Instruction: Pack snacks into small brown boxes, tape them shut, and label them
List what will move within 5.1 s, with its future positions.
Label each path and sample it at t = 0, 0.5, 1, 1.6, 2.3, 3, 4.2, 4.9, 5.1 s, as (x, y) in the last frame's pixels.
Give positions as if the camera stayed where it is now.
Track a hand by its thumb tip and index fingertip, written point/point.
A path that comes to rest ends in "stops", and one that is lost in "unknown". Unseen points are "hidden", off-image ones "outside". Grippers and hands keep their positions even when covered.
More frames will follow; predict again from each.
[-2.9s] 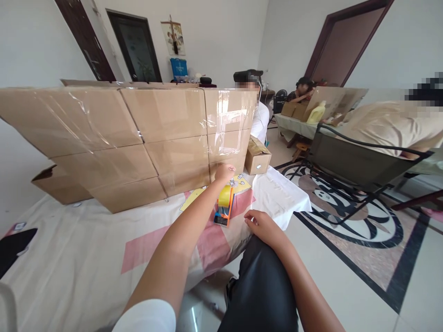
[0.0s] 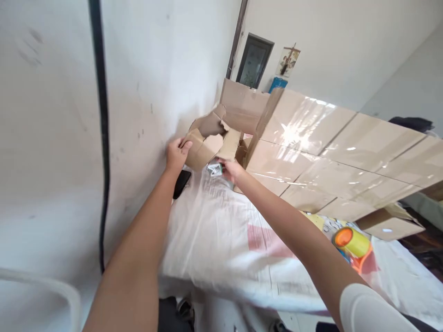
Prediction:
long brown box with tape-covered flaps: (210, 143) (252, 191) (309, 254) (350, 284) (338, 292) (341, 305) outside outside outside
green and white snack carton: (216, 170) (308, 254) (303, 231) (371, 230) (334, 249) (296, 244) (304, 292) (320, 296) (320, 296)
right hand: (216, 163)/(217, 155) (322, 254)/(308, 225) (316, 250)/(312, 228) (395, 255)/(378, 232) (355, 290)/(349, 244) (309, 269)/(312, 248) (330, 301)/(323, 279) (375, 287)/(361, 274) (376, 284)/(360, 269)

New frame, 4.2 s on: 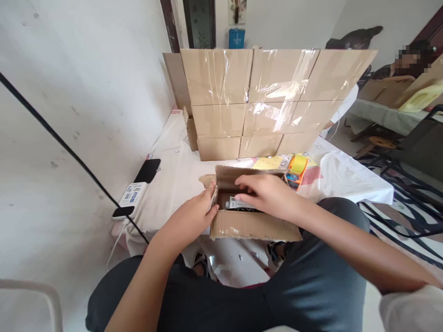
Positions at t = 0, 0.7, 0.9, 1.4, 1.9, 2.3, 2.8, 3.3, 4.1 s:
long brown box with tape-covered flaps: (251, 207) (250, 203) (252, 203) (250, 196) (253, 200) stops
green and white snack carton: (240, 203) (251, 201) (251, 201) hidden hidden hidden hidden hidden hidden
left hand: (215, 203)/(215, 182) (225, 225)/(229, 189) (225, 233)/(231, 194) (223, 193)/(217, 174) (226, 192)/(227, 182) (218, 186)/(219, 179) (218, 184)/(219, 184) (219, 184)/(221, 185) (226, 188)/(228, 190)
right hand: (242, 197)/(241, 188) (281, 182)/(277, 179) (282, 180)/(278, 176) (283, 185)/(281, 167) (291, 179)/(277, 169) (286, 181)/(275, 170) (285, 181)/(275, 171) stops

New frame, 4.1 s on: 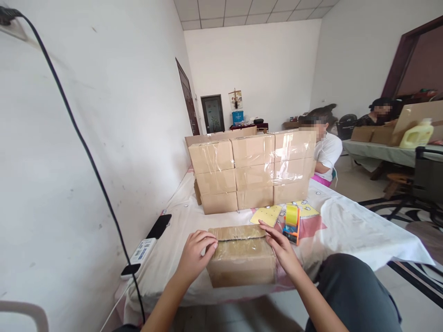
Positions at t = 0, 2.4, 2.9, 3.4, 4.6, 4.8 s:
long brown box with tape-covered flaps: (241, 256) (231, 222) (225, 220) stops
orange and blue tape dispenser with yellow roll: (291, 223) (281, 223) (287, 246) (293, 250) (302, 235) (303, 233)
left hand: (214, 243)/(217, 245) (226, 232)/(220, 214) (274, 267)/(270, 253) (287, 277)/(291, 272) (294, 312)/(301, 306) (286, 289)/(275, 294)
right hand: (265, 235)/(259, 227) (277, 218)/(282, 227) (286, 230)/(285, 244) (292, 230)/(295, 248) (306, 217)/(303, 229) (306, 217)/(305, 230)

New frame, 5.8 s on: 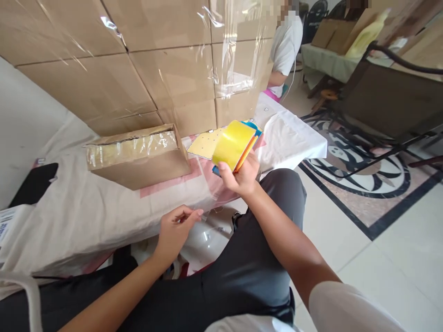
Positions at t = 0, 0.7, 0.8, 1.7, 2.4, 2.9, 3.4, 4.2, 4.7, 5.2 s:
long brown box with tape-covered flaps: (138, 157) (138, 157) (138, 157) (138, 157) (138, 157) (138, 157) (138, 157) (138, 157) (148, 156) (144, 155)
orange and blue tape dispenser with yellow roll: (235, 148) (236, 161) (247, 153) (245, 151) (251, 148) (245, 142) (229, 146) (229, 152) stops
strip of clear tape: (210, 194) (204, 204) (205, 200) (196, 205) (197, 202) (200, 197) (176, 207) (112, 159) (122, 143) hidden
left hand: (201, 210)/(197, 221) (201, 212)/(196, 225) (200, 213)/(194, 227) (195, 219)/(190, 233) (191, 217)/(186, 230) (186, 216)/(184, 225) (165, 207)/(167, 211) (93, 185)/(85, 173) (126, 171)/(128, 151) (137, 158)/(145, 155)
right hand: (211, 163)/(229, 167) (247, 145)/(230, 149) (241, 153)/(231, 160) (233, 155)/(218, 156) (235, 154)/(226, 158) (233, 130)/(225, 129) (220, 142)/(227, 134) (125, 136)/(137, 138) (127, 135)/(135, 134) (196, 106)/(202, 108)

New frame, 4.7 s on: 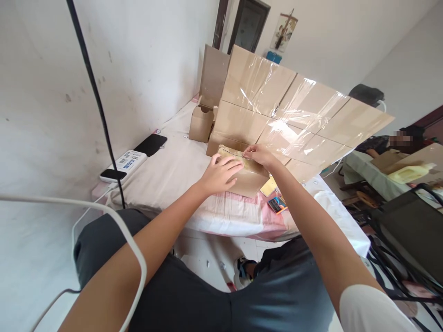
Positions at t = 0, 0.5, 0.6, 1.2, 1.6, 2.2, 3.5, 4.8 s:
long brown box with tape-covered flaps: (244, 173) (243, 171) (243, 170) (239, 164) (235, 167) (231, 168) (218, 171) (227, 169)
small white label sticker: hidden hidden hidden hidden (297, 178) (268, 180) (263, 184) (259, 183)
left hand: (236, 177)/(245, 166) (246, 173)/(248, 173) (247, 176)/(250, 173) (243, 184)/(260, 168) (244, 187)/(255, 170) (235, 187)/(245, 174) (223, 197)/(231, 182) (231, 191)/(239, 178)
right hand: (242, 155)/(245, 157) (282, 159)/(287, 162) (294, 169)/(298, 173) (293, 184)/(292, 183) (300, 178)/(300, 180) (269, 177)/(269, 184) (261, 180)/(266, 190) (262, 196)/(257, 182)

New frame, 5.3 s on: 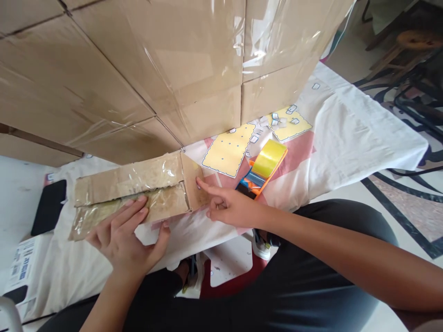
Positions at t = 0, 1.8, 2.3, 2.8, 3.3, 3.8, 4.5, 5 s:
long brown box with tape-covered flaps: (137, 194) (345, 66) (341, 68) stops
brown box with notched flaps: (37, 139) (37, 139) (37, 139) (12, 137) outside outside (57, 237) (77, 242)
pink and white snack packet: (64, 134) (64, 134) (64, 134) (77, 121) (38, 146) (21, 303) (159, 257) (169, 256)
left hand: (164, 218)/(147, 208) (116, 209)/(123, 203) (13, 159)/(0, 162) unknown
right hand: (206, 212)/(196, 178) (326, 74)/(394, 37) (43, 192)/(4, 164) (91, 130)/(94, 123) (52, 137)/(44, 141) (38, 305)/(76, 284) (170, 278)/(153, 265) (191, 268)/(160, 237)

